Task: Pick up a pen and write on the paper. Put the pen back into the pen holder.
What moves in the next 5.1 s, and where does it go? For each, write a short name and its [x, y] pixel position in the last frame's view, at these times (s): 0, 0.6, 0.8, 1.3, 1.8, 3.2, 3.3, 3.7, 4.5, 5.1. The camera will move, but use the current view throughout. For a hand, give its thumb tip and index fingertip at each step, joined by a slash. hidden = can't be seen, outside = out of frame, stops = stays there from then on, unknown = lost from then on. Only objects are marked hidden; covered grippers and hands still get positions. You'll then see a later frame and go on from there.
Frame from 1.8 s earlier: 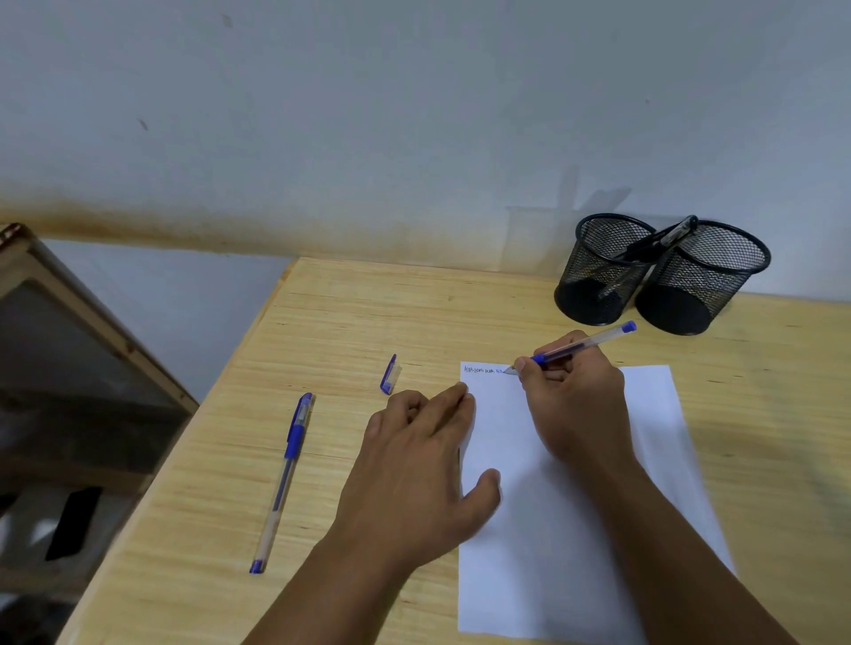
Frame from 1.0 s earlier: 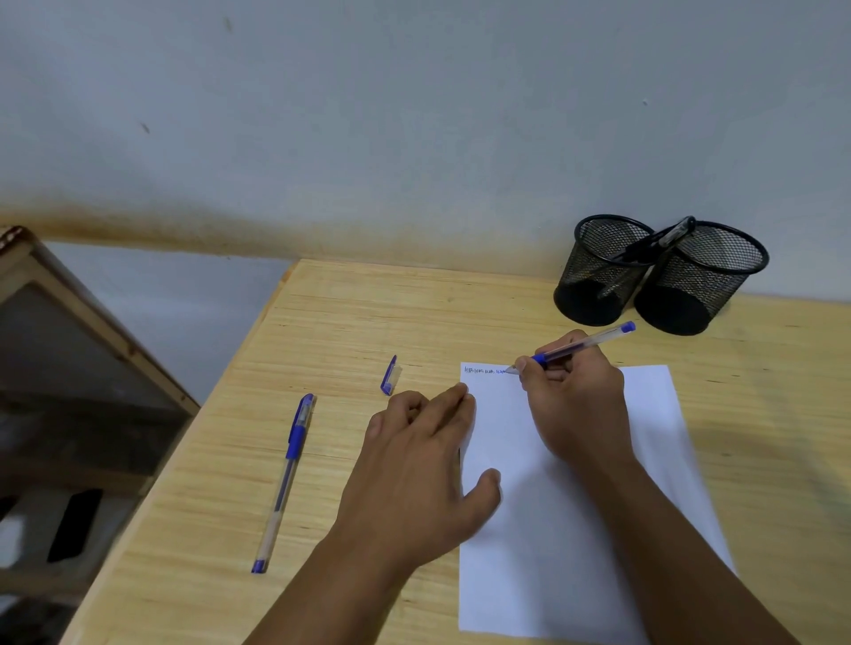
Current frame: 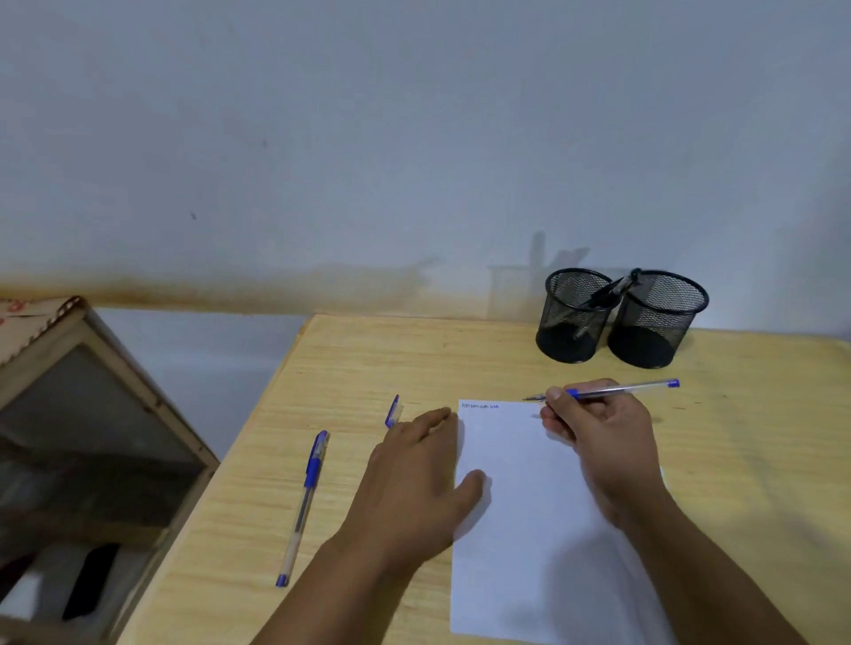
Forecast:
clear pen with blue grip: [601, 391] [633, 446] [644, 435] [621, 445] [612, 460] [772, 315] [760, 306] [715, 298] [678, 310] [678, 310]
clear pen cap with blue clip: [394, 411] [404, 409] [466, 427] [517, 448] [528, 459] hidden hidden [754, 285] [719, 298] [719, 298]
left hand: [481, 466]/[464, 415] [401, 411]/[404, 415] [463, 432]/[465, 435] [514, 455]/[518, 455] [526, 463]/[533, 462] [674, 357]/[633, 336] [676, 348]/[628, 329] [672, 334]/[643, 323] [644, 363]/[616, 339] [338, 424]/[366, 408]
right hand: [551, 390]/[554, 395] [574, 445]/[579, 450] [581, 436]/[587, 443] [560, 453]/[568, 451] [555, 468]/[560, 459] [784, 340]/[786, 332] [786, 324]/[779, 317] [724, 286]/[724, 284] [707, 346]/[716, 327] [407, 467]/[411, 465]

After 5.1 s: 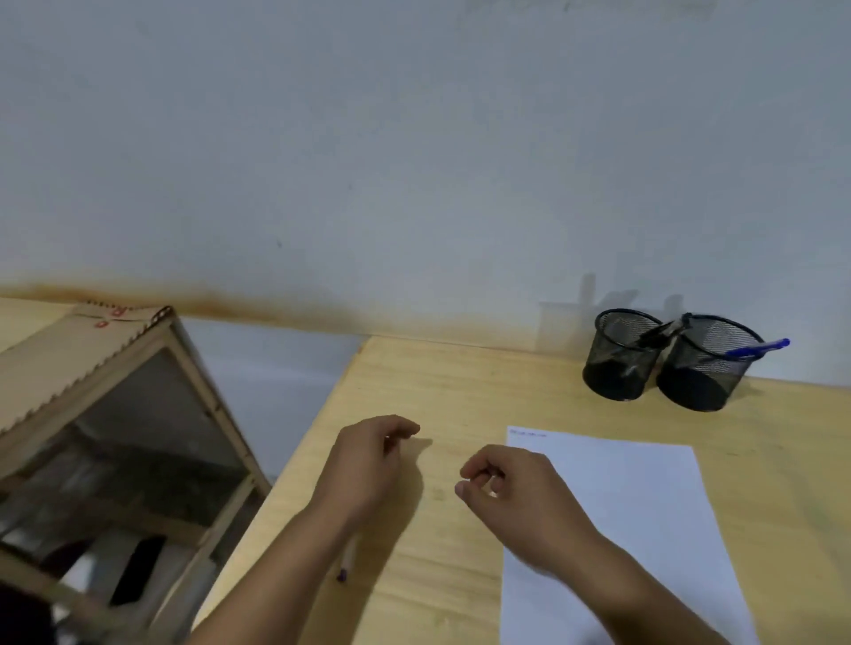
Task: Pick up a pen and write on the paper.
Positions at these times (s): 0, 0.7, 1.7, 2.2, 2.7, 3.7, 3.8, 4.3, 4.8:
clear pen with blue grip: [351, 543] [382, 512] [597, 480] [595, 476] [621, 496] [644, 434] [635, 426] [612, 425] [607, 423]
clear pen cap with blue clip: [371, 460] [369, 464] [537, 459] [529, 455] [462, 445] [443, 441] stops
left hand: [393, 439]/[419, 426] [364, 459]/[380, 451] [536, 458]/[545, 457] [524, 456]/[530, 449] [457, 447]/[460, 444] [540, 550]/[518, 501] [537, 549]/[516, 501] [537, 547]/[513, 492] [538, 539]/[517, 468]
right hand: [459, 483]/[462, 482] [382, 511]/[374, 488] [552, 464]/[549, 461] [556, 464]/[550, 464] [605, 464]/[595, 444] [602, 434]/[597, 426] [594, 427]/[590, 418] [567, 427]/[574, 428] [565, 421]/[572, 427]

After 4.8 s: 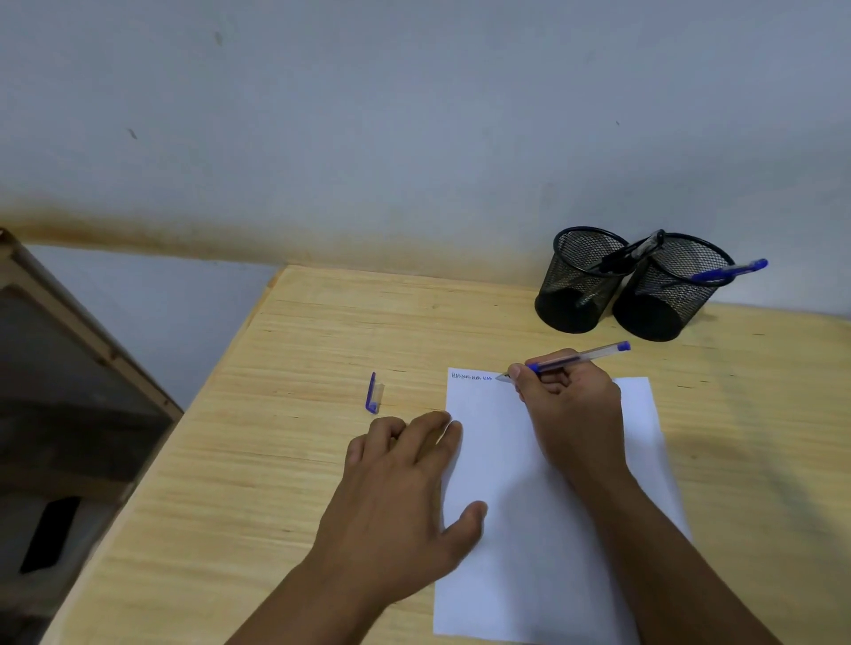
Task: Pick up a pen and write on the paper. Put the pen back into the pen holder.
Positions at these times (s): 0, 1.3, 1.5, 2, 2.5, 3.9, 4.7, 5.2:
clear pen with blue grip: [565, 362] [569, 361] [569, 361] [569, 361] [570, 361] [663, 448] [674, 471] [647, 502]
clear pen cap with blue clip: [374, 394] [374, 394] [374, 394] [374, 394] [374, 394] [372, 394] [511, 465] [545, 500]
left hand: [483, 502]/[461, 420] [486, 506]/[462, 426] [486, 505]/[462, 426] [485, 503]/[461, 423] [485, 504]/[461, 423] [385, 389]/[364, 372] [506, 478]/[509, 470] [541, 505]/[551, 494]
right hand: [517, 361]/[525, 367] [517, 361]/[526, 368] [520, 364]/[527, 370] [520, 362]/[529, 368] [522, 365]/[532, 370] [590, 451]/[593, 450] [588, 477]/[602, 467] [570, 510]/[579, 502]

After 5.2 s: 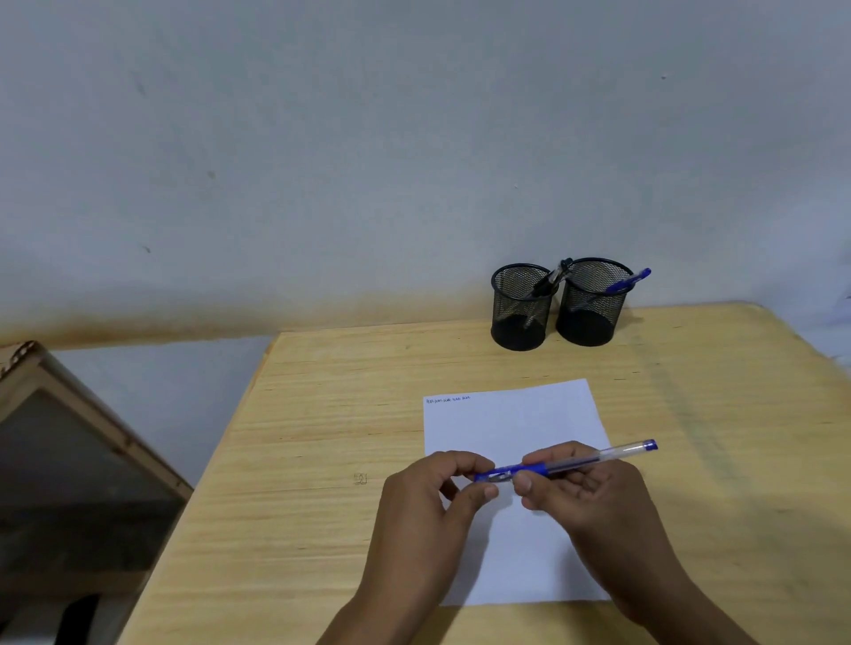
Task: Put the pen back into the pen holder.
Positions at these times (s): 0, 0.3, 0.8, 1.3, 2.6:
clear pen with blue grip: [568, 463] [574, 476] [597, 439] [661, 396] [617, 277]
clear pen cap with blue clip: [495, 476] [498, 481] [537, 452] [624, 407] [619, 265]
left hand: [493, 481]/[498, 470] [495, 485]/[508, 482] [533, 459]/[535, 450] [632, 412]/[636, 402] [613, 314]/[590, 315]
right hand: [516, 481]/[521, 473] [513, 493]/[522, 483] [594, 438]/[622, 421] [646, 412]/[637, 395] [616, 279]/[616, 272]

